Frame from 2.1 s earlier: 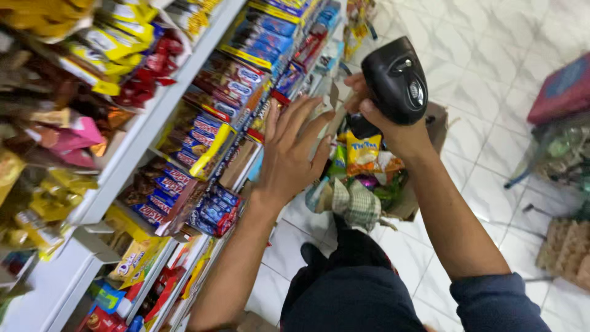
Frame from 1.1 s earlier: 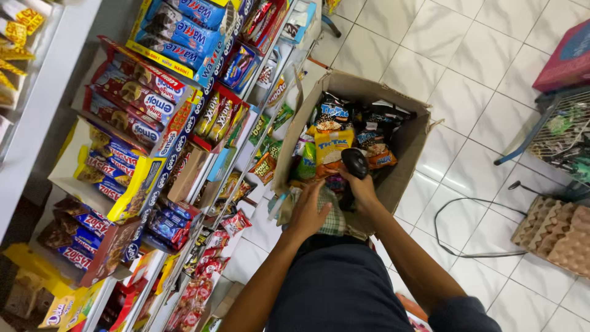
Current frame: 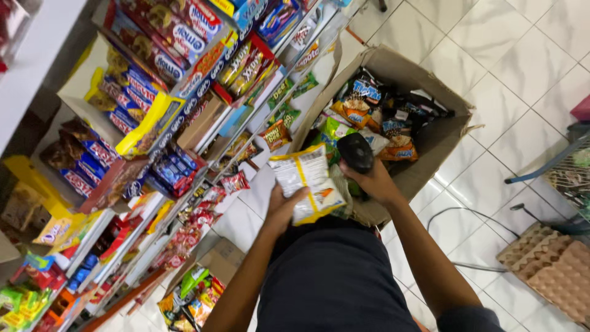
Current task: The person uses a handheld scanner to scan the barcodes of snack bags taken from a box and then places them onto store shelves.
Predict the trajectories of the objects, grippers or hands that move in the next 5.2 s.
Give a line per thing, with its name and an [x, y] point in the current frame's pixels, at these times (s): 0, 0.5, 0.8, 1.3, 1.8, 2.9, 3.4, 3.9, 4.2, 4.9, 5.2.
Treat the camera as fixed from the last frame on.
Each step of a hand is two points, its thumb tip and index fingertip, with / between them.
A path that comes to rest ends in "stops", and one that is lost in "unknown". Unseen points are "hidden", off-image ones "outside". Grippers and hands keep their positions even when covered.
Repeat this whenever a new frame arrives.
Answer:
black handheld barcode scanner: [355, 153] [349, 170] [352, 154] [229, 202] [189, 247] [197, 267] [204, 260] [254, 260] [297, 243] [330, 200] [250, 227]
yellow TicTac snack bag: [306, 184] [271, 188] [262, 184] [193, 214] [160, 267] [157, 302] [161, 296] [187, 272] [235, 259] [221, 251] [193, 272]
checkered cloth rag: [343, 198] [317, 195] [277, 195] [126, 268] [71, 315] outside [148, 318] [220, 308] [262, 268] [297, 206] [290, 244]
left hand: [307, 190]/[301, 175] [276, 193]/[272, 178] [272, 185]/[268, 172] [215, 216]/[202, 197] [179, 253]/[173, 232] [149, 293]/[161, 272] [170, 280]/[171, 271] [194, 263]/[201, 249] [231, 244]/[241, 232] [217, 248]/[216, 231] [187, 287]/[180, 288]
right hand: [342, 172]/[343, 162] [348, 198]/[344, 177] [334, 187]/[337, 158] [225, 225]/[229, 210] [193, 266]/[186, 245] [204, 295]/[189, 271] [205, 287]/[199, 263] [254, 286]/[257, 267] [307, 259]/[300, 237] [323, 216]/[332, 199] [244, 244]/[240, 227]

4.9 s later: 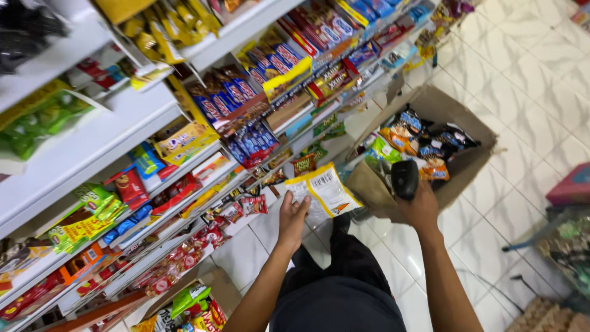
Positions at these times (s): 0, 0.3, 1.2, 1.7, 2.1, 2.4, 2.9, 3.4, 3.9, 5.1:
black handheld barcode scanner: [405, 180] [351, 176] [292, 155] [242, 56] outside outside outside hidden outside outside
yellow TicTac snack bag: [322, 193] [311, 193] [221, 164] [88, 56] outside outside outside outside outside outside
checkered cloth rag: [384, 173] [389, 191] hidden hidden hidden hidden hidden hidden hidden hidden
left hand: [308, 199]/[305, 188] [290, 215]/[296, 206] [210, 182]/[185, 158] outside outside outside outside outside outside outside
right hand: [396, 195]/[407, 180] [345, 189]/[336, 181] [262, 180]/[269, 157] [201, 84]/[190, 23] [175, 5]/outside outside outside outside outside outside

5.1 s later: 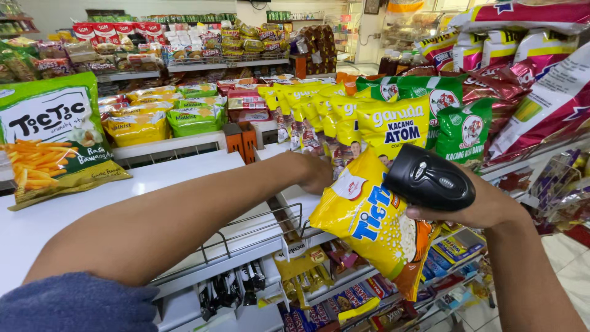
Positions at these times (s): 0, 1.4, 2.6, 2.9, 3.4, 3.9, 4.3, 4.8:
black handheld barcode scanner: [429, 180] [388, 159] [342, 140] [321, 137] [294, 151] [259, 192] [262, 192] [267, 184]
yellow TicTac snack bag: [375, 221] [346, 200] [293, 173] [266, 160] [233, 121] [235, 123] [243, 121] [244, 119]
left hand: [336, 195]/[319, 168] [292, 160]/[286, 151] [216, 103]/[253, 173] [235, 169]/[224, 134] [225, 133]/[219, 116] [230, 161]/[224, 134] [230, 160]/[231, 147] [241, 161]/[245, 143]
right hand: [408, 218]/[396, 175] [375, 189]/[367, 151] [319, 160]/[313, 127] [300, 153]/[289, 129] [295, 185]/[308, 167] [289, 208]/[276, 191] [292, 209]/[280, 192] [293, 200]/[280, 183]

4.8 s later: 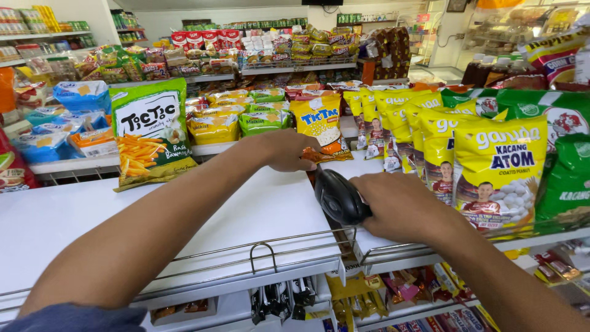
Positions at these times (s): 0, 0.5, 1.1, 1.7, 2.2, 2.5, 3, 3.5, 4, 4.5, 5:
black handheld barcode scanner: [340, 197] [360, 202] outside outside outside outside outside outside outside outside outside
left hand: [313, 170]/[317, 152] [335, 217]/[327, 205] outside outside outside outside outside outside outside outside outside
right hand: [369, 219]/[354, 198] [396, 225]/[380, 194] outside outside outside outside outside outside outside outside outside

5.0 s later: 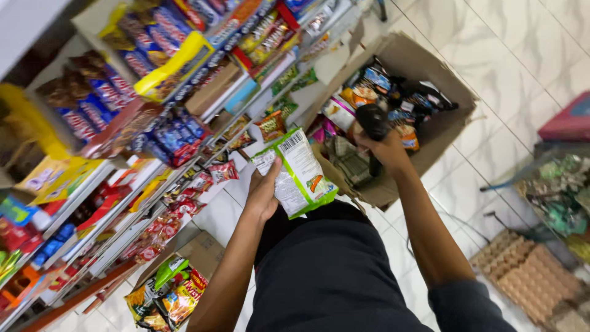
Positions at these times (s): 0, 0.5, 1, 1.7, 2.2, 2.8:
black handheld barcode scanner: [372, 124] [337, 154] [407, 117] [194, 237] [151, 264] [159, 244]
green TicTac snack bag: [295, 173] [322, 183] [277, 158] [109, 244] [61, 298] outside
checkered cloth rag: [350, 159] [353, 139] [355, 118] [173, 251] [125, 291] [164, 276]
left hand: [281, 160]/[284, 151] [317, 184]/[312, 169] [275, 158]/[277, 147] [159, 225]/[154, 210] [115, 270]/[99, 255] [53, 304]/[64, 285]
right hand: [357, 139]/[360, 135] [336, 170]/[344, 161] [386, 137]/[393, 119] [205, 243]/[192, 226] [164, 273]/[138, 256] [165, 264]/[159, 242]

